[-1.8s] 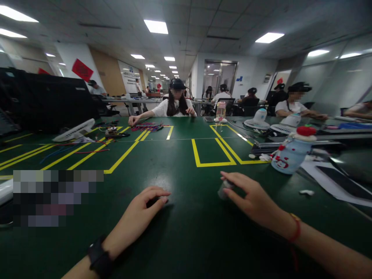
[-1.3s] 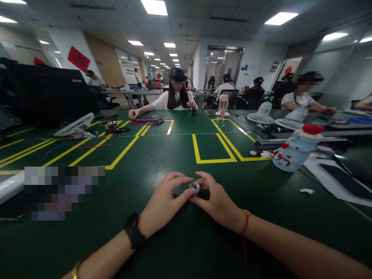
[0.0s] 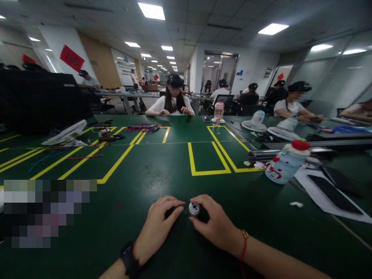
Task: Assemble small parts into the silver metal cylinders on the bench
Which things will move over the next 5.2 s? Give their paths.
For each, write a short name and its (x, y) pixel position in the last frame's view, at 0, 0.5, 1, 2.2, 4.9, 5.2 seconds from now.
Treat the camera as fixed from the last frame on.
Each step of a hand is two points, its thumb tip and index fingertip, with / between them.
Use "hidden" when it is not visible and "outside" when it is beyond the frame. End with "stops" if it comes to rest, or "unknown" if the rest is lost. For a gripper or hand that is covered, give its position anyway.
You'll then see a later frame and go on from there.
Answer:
silver metal cylinder: (194, 208) (192, 207) (194, 208) (266, 197) hidden (193, 213)
left hand: (181, 207)/(186, 205) (189, 204)/(198, 198) (192, 206)/(201, 200) (165, 208)/(171, 204) (118, 209)/(125, 210) (186, 195)/(188, 196)
right hand: (197, 219)/(192, 202) (193, 220)/(192, 195) (194, 219)/(192, 196) (206, 218)/(200, 203) (260, 195)/(256, 184) (197, 215)/(186, 200)

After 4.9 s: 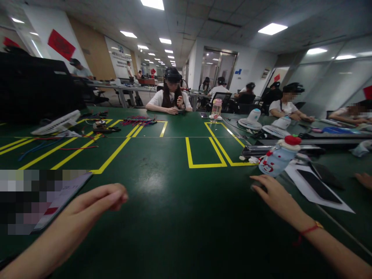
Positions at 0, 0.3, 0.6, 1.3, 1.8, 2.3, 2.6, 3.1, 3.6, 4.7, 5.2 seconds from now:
silver metal cylinder: hidden (191, 198) (191, 194) (229, 185) (260, 186) (260, 186) (260, 186) (260, 186) (259, 187) (193, 192) (269, 187)
small metal ring part: hidden hidden (189, 192) (184, 201) (184, 201) hidden hidden hidden hidden (186, 194) (186, 192)
left hand: (118, 193)/(125, 195) (184, 183)/(186, 185) (189, 190)/(193, 188) (173, 191)/(180, 184) (159, 183)/(166, 179) (161, 185)/(168, 183) (162, 186)/(168, 184) (162, 186)/(167, 184) (162, 185)/(167, 184) (181, 200)/(184, 200) (169, 189)/(174, 188)
right hand: (253, 185)/(250, 176) (195, 202)/(184, 187) (188, 208)/(190, 186) (229, 193)/(229, 177) (227, 197)/(226, 178) (255, 179)/(253, 173) (267, 183)/(266, 177) (271, 183)/(271, 178) (266, 188)/(264, 177) (193, 205)/(194, 181) (265, 190)/(269, 180)

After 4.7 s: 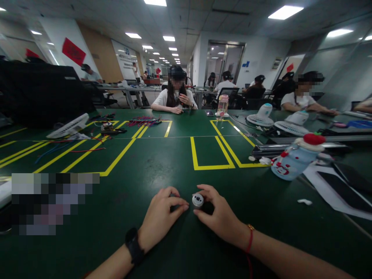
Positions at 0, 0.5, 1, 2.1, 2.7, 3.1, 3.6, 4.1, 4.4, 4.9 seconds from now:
silver metal cylinder: (198, 201) (286, 194) (284, 194) (281, 193) (192, 201) (196, 201) (197, 202) (279, 192) (275, 193) (275, 193)
small metal ring part: (189, 206) (187, 209) (187, 209) (187, 209) (187, 209) (195, 200) (190, 208) (189, 209) (189, 209) hidden
left hand: (185, 206)/(189, 206) (172, 195)/(177, 194) (166, 197)/(170, 198) (162, 196)/(167, 197) (174, 197)/(178, 190) (188, 194)/(190, 191) (187, 208)/(191, 206) (159, 195)/(165, 191) stops
right hand: (198, 213)/(198, 187) (280, 196)/(285, 185) (191, 214)/(187, 205) (285, 193)/(286, 181) (191, 216)/(190, 184) (197, 213)/(195, 194) (198, 212)/(193, 195) (278, 195)/(280, 183) (225, 205)/(222, 187) (272, 183)/(271, 179)

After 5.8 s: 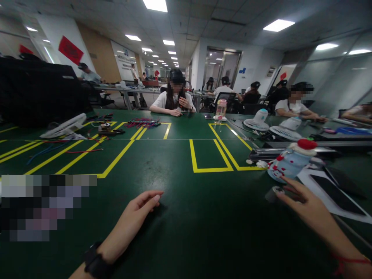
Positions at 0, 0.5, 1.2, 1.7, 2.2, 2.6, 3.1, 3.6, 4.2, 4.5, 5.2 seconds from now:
silver metal cylinder: (274, 195) (196, 204) (201, 203) (275, 196) (273, 196) (273, 196) (273, 196) (264, 192) (194, 203) (199, 203) (280, 195)
left hand: (159, 195)/(164, 192) (169, 200)/(172, 199) (191, 210)/(194, 209) (156, 197)/(160, 193) (158, 203)/(162, 200) (161, 205)/(165, 201) (161, 205)/(166, 201) (162, 205)/(167, 201) (196, 201)/(201, 199) (185, 201)/(190, 198) (161, 198)/(165, 193)
right hand: (279, 194)/(280, 180) (197, 213)/(190, 196) (204, 215)/(201, 192) (275, 198)/(279, 187) (192, 210)/(190, 208) (280, 189)/(284, 189) (280, 191)/(282, 190) (265, 198)/(265, 183) (195, 217)/(194, 192) (199, 214)/(198, 200) (278, 197)/(282, 189)

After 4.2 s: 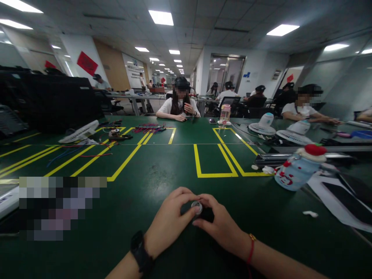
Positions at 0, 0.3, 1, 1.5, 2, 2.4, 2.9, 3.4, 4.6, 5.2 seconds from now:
silver metal cylinder: (196, 208) (201, 208) (287, 203) (259, 194) (280, 194) (287, 203) (287, 203) (287, 203) (196, 208) (251, 203)
left hand: (199, 207)/(204, 205) (188, 207)/(193, 203) (165, 203)/(169, 198) (166, 205)/(170, 203) (166, 205)/(169, 203) (166, 203)/(170, 203) (165, 205)/(168, 205) (165, 203)/(168, 204) (194, 202)/(199, 202) (185, 212)/(189, 199)
right hand: (198, 223)/(197, 197) (202, 220)/(201, 206) (285, 206)/(289, 197) (219, 208)/(215, 195) (275, 193)/(272, 186) (250, 204)/(247, 194) (251, 197)/(249, 192) (294, 198)/(293, 199) (198, 221)/(198, 196) (253, 208)/(254, 191)

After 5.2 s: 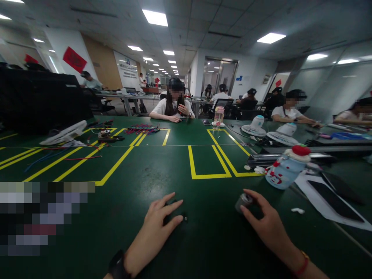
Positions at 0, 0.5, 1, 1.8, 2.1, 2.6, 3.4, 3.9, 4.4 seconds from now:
silver metal cylinder: (244, 203) (273, 204) (273, 204) (273, 204) (273, 204) (210, 207) (196, 211) (278, 202) (277, 203)
left hand: (179, 215)/(183, 201) (157, 207)/(161, 202) (156, 208)/(161, 205) (157, 208)/(161, 205) (157, 209)/(160, 205) (158, 208)/(162, 205) (183, 217)/(188, 215) (150, 206)/(154, 197) (156, 209)/(159, 204)
right hand: (245, 207)/(246, 191) (229, 216)/(226, 199) (252, 194)/(250, 188) (282, 200)/(280, 196) (280, 203)/(276, 191) (215, 214)/(210, 195) (200, 223)/(195, 206) (275, 207)/(278, 192) (192, 225)/(188, 211)

